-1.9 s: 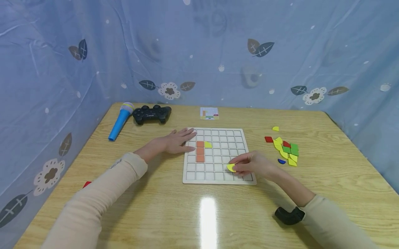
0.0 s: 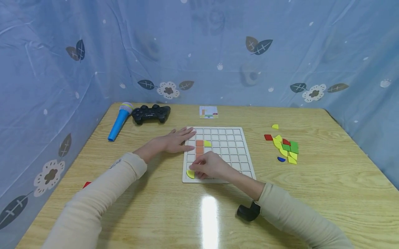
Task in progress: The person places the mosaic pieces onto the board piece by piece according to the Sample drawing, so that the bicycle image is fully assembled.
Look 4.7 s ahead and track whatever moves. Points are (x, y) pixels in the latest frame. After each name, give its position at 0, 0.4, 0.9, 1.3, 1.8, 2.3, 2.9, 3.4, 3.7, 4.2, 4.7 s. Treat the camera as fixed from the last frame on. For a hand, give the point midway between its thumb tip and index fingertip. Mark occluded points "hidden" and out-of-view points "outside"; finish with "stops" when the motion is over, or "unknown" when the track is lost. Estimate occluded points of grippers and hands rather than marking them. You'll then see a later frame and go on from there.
right hand: (191, 171) (185, 167) (196, 164) (222, 154) (258, 142) (286, 139) (301, 144) (299, 151) (293, 155) (290, 159) (284, 158)

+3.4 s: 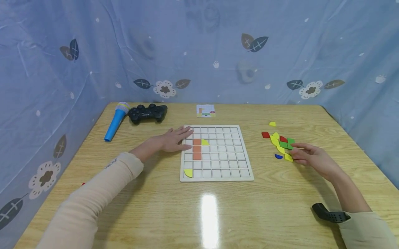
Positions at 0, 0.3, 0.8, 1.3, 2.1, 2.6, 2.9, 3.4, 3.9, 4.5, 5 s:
yellow quarter-circle mosaic piece: (289, 158) (287, 158) (284, 158) (281, 157) (281, 153) (259, 153) (244, 151) (219, 155) (198, 160) (189, 166) (188, 165)
right hand: (296, 148) (291, 152) (287, 156) (281, 156) (279, 153) (261, 155) (246, 154) (221, 154) (199, 159) (188, 162) (186, 157)

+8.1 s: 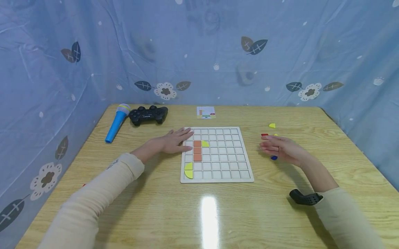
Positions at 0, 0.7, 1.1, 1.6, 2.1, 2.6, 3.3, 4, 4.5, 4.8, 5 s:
yellow quarter-circle mosaic piece: (294, 156) (294, 156) (294, 156) (294, 156) (295, 154) (281, 153) (251, 152) (230, 156) (214, 161) (206, 163) (201, 163)
right hand: (266, 138) (303, 140) (305, 146) (297, 152) (294, 155) (283, 152) (252, 153) (230, 157) (215, 161) (206, 164) (201, 164)

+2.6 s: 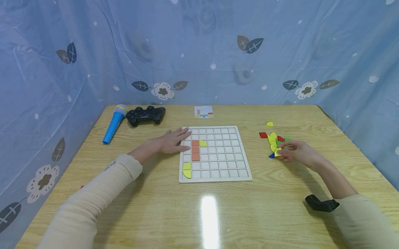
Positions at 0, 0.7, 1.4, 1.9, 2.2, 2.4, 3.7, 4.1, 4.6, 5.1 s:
yellow quarter-circle mosaic piece: (278, 151) (249, 151) (227, 156) (212, 160) (205, 163) (200, 163) (196, 166) stops
right hand: (280, 151) (249, 152) (228, 156) (213, 160) (204, 163) (200, 164) (207, 155) (233, 145) (264, 140) (282, 142)

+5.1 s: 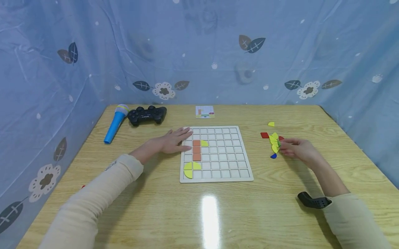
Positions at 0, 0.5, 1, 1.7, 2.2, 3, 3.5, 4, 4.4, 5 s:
yellow quarter-circle mosaic piece: (276, 149) (272, 147) (270, 146) (272, 147) (267, 142) (240, 156) (223, 158) (207, 170) (200, 174) (197, 173)
right hand: (283, 142) (275, 145) (271, 146) (272, 147) (267, 144) (240, 156) (225, 160) (209, 170) (201, 174) (198, 172)

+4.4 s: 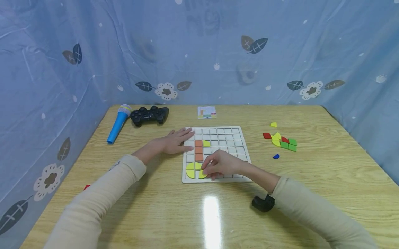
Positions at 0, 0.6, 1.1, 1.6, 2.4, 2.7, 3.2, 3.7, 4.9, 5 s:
right hand: (204, 174) (201, 172) (201, 169) (199, 167) (209, 161) (227, 154) (263, 142) (291, 136) (294, 147) (293, 148)

